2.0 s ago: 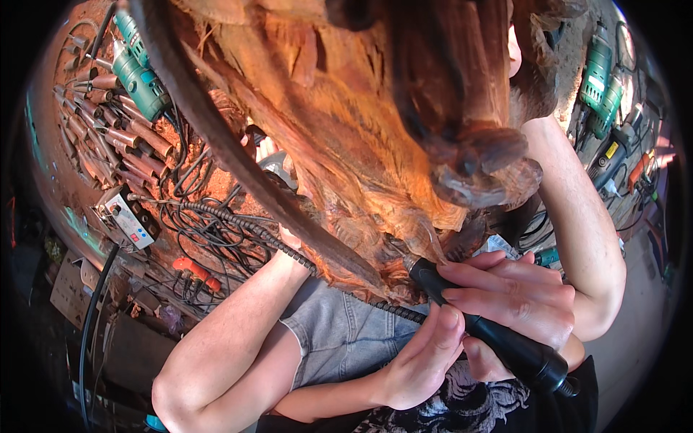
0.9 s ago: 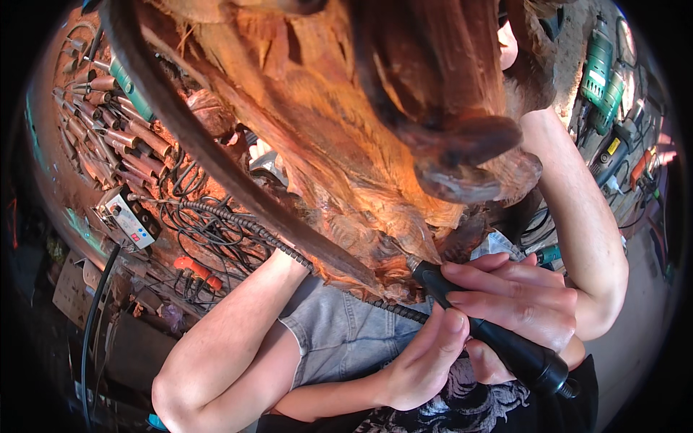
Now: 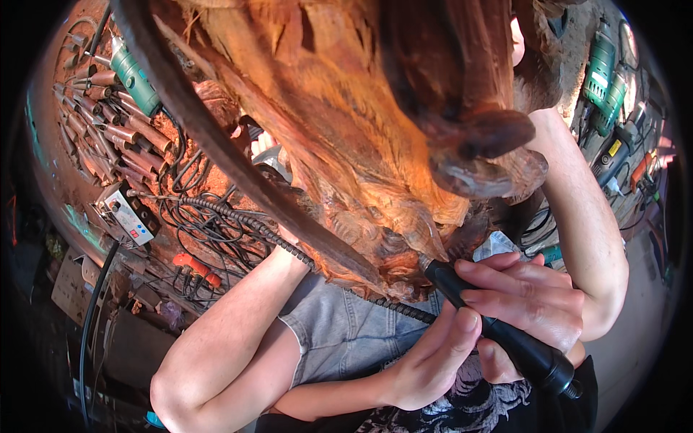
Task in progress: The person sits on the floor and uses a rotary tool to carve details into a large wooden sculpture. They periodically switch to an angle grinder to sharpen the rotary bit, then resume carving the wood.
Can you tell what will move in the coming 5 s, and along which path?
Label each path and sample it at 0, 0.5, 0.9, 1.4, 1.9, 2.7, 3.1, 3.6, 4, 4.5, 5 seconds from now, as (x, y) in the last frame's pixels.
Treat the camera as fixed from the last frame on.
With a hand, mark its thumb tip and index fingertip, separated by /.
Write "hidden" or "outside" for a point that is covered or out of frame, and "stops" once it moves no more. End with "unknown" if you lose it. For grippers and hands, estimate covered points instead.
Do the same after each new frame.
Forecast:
right hand: (478, 320)/(473, 298) (469, 311)/(461, 290) (463, 315)/(461, 289) (460, 319)/(468, 291) (471, 327)/(476, 299) (468, 322)/(462, 300) (466, 317)/(464, 292) (469, 327)/(469, 292) (479, 330)/(484, 289) (482, 331)/(486, 289) (463, 308)/(461, 287)

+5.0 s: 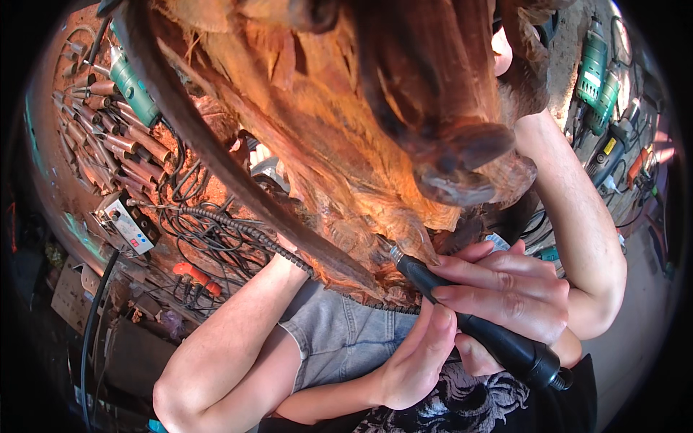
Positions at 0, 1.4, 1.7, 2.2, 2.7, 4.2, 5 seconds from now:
right hand: (444, 312)/(442, 292) (423, 340)/(436, 283) (426, 337)/(435, 281) (423, 336)/(435, 282) (427, 336)/(434, 287) (432, 324)/(436, 282) (437, 307)/(434, 282)

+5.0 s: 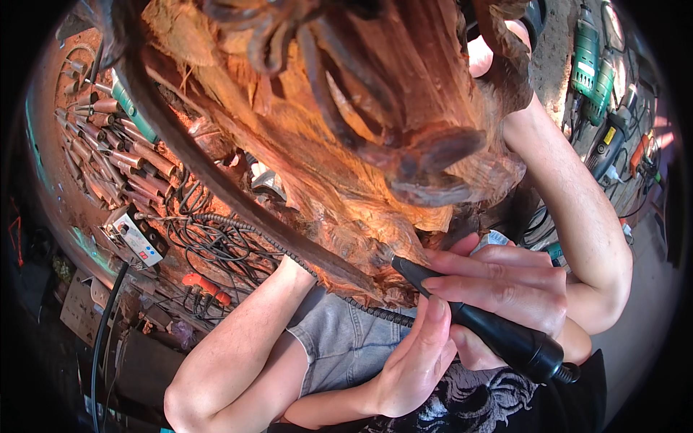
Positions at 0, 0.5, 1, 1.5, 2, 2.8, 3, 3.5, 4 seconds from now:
black rotary carving tool: (471, 317) (491, 327) (475, 327) (466, 319) (468, 323) (474, 323) (476, 324) (472, 323) (479, 322)
left hand: (432, 299)/(467, 246) (437, 312)/(481, 258) (438, 298)/(484, 247) (426, 285)/(471, 237) (423, 301)/(473, 241) (432, 299)/(479, 246) (431, 304)/(479, 245) (429, 298)/(477, 252) (436, 298)/(484, 256)
right hand: (439, 307)/(436, 282) (466, 323)/(460, 298) (445, 314)/(444, 291) (436, 321)/(437, 284) (430, 333)/(437, 281) (432, 339)/(443, 278) (433, 345)/(438, 283) (437, 331)/(438, 286) (450, 323)/(445, 290)

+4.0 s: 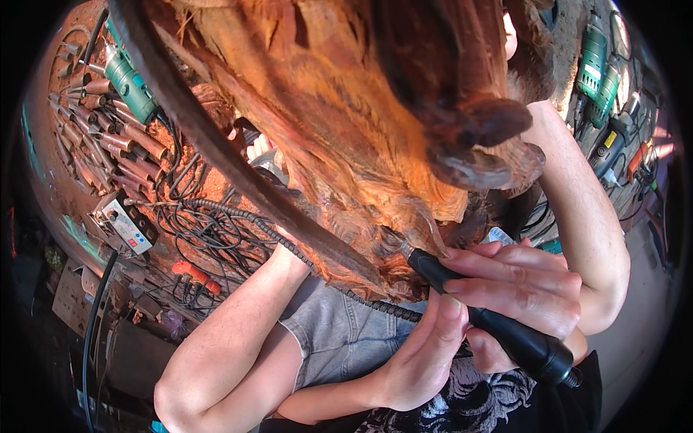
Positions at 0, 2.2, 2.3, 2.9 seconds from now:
black rotary carving tool: (483, 317) (465, 317) (474, 320) (484, 315)
left hand: (443, 292)/(486, 251) (437, 301)/(474, 248) (437, 299)/(476, 246) (442, 289)/(476, 235)
right hand: (454, 317)/(451, 284) (421, 337)/(432, 275) (427, 338)/(438, 274) (435, 335)/(450, 267)

